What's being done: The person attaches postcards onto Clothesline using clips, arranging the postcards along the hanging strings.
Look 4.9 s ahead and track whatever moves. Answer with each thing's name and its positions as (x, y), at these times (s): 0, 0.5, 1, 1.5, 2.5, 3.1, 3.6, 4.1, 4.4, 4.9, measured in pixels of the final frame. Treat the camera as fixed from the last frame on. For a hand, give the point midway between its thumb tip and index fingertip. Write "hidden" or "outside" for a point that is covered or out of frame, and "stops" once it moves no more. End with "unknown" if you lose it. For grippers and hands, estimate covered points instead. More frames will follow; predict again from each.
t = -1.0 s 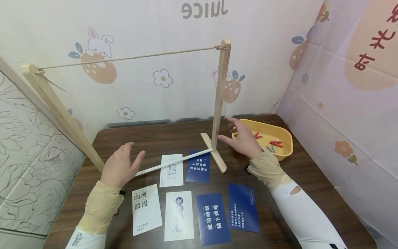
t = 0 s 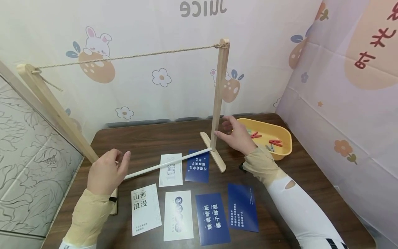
wooden clothesline stand with string: (164, 165) (164, 165) (164, 165) (164, 165) (163, 165) (165, 164) (170, 163) (175, 160) (179, 159) (184, 158)
left hand: (129, 158) (120, 162) (111, 165) (102, 167) (93, 149) (96, 149) (105, 146) (112, 141) (118, 137) (125, 133)
right hand: (225, 125) (222, 124) (220, 123) (218, 124) (218, 124) (219, 124) (225, 124) (231, 124) (235, 124) (241, 125)

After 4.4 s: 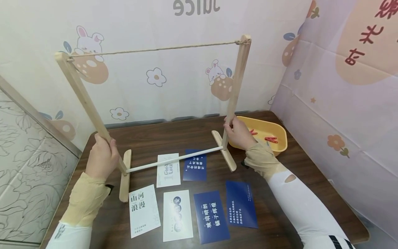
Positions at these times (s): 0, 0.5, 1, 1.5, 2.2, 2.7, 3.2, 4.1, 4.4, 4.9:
wooden clothesline stand with string: (176, 159) (180, 157) (184, 157) stops
left hand: (113, 139) (120, 134) (125, 132) stops
right hand: (231, 123) (237, 123) (243, 124) (245, 126) (245, 126) (246, 125) (251, 121) (266, 116) (268, 117) (264, 120)

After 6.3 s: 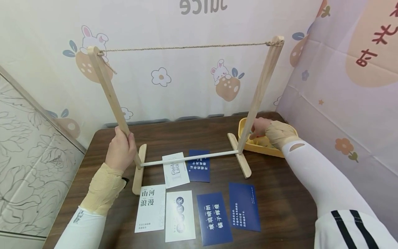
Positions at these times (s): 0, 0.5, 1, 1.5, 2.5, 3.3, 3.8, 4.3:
yellow clip: hidden hidden hidden (250, 136) (256, 126) (261, 119) (260, 119) (257, 124)
left hand: (132, 131) (133, 131) (133, 131) (134, 132) (126, 129) (120, 129) (120, 130) (128, 134)

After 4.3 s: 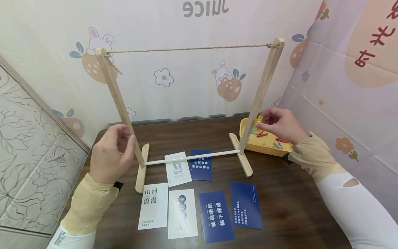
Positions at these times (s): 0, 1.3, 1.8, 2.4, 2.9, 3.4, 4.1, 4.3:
yellow clip: (258, 123) (227, 144) (213, 152) (203, 159) (201, 161) (200, 165) stops
left hand: (134, 133) (178, 151) (192, 159) (204, 168) (205, 169) (202, 171) (193, 170) (188, 171)
right hand: (266, 123) (234, 145) (219, 154) (211, 161) (209, 162) (209, 168) (212, 167) (213, 167)

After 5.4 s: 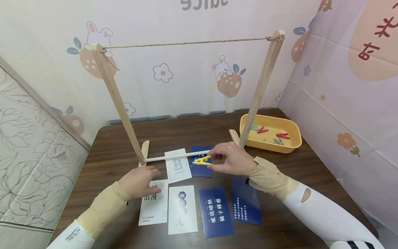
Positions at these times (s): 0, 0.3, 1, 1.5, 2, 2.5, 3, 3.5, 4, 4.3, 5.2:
yellow clip: (202, 161) (203, 161) (203, 162) (204, 161) (203, 161) (202, 158) (202, 154) (202, 149) (201, 146) (200, 142) (198, 124)
white postcard with large black Chinese characters: (154, 203) (154, 203) (154, 203) (154, 203) (154, 202) (153, 200) (152, 197) (152, 191) (153, 188) (152, 188) (150, 167)
left hand: (164, 185) (164, 192) (162, 196) (163, 196) (164, 194) (163, 187) (160, 182) (160, 175) (157, 179) (156, 180) (151, 161)
right hand: (214, 164) (215, 164) (215, 165) (215, 164) (215, 164) (214, 161) (213, 157) (213, 152) (212, 149) (212, 144) (210, 127)

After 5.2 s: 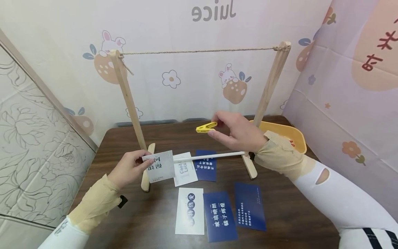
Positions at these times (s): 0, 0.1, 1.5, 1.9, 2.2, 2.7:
yellow clip: (206, 127) (206, 125) (187, 86) (179, 75) (172, 66) hidden
white postcard with large black Chinese characters: (159, 167) (159, 164) (167, 131) (166, 117) (164, 106) hidden
left hand: (159, 163) (158, 160) (165, 121) (162, 106) (156, 93) unknown
right hand: (217, 131) (217, 129) (199, 89) (191, 77) (183, 66) unknown

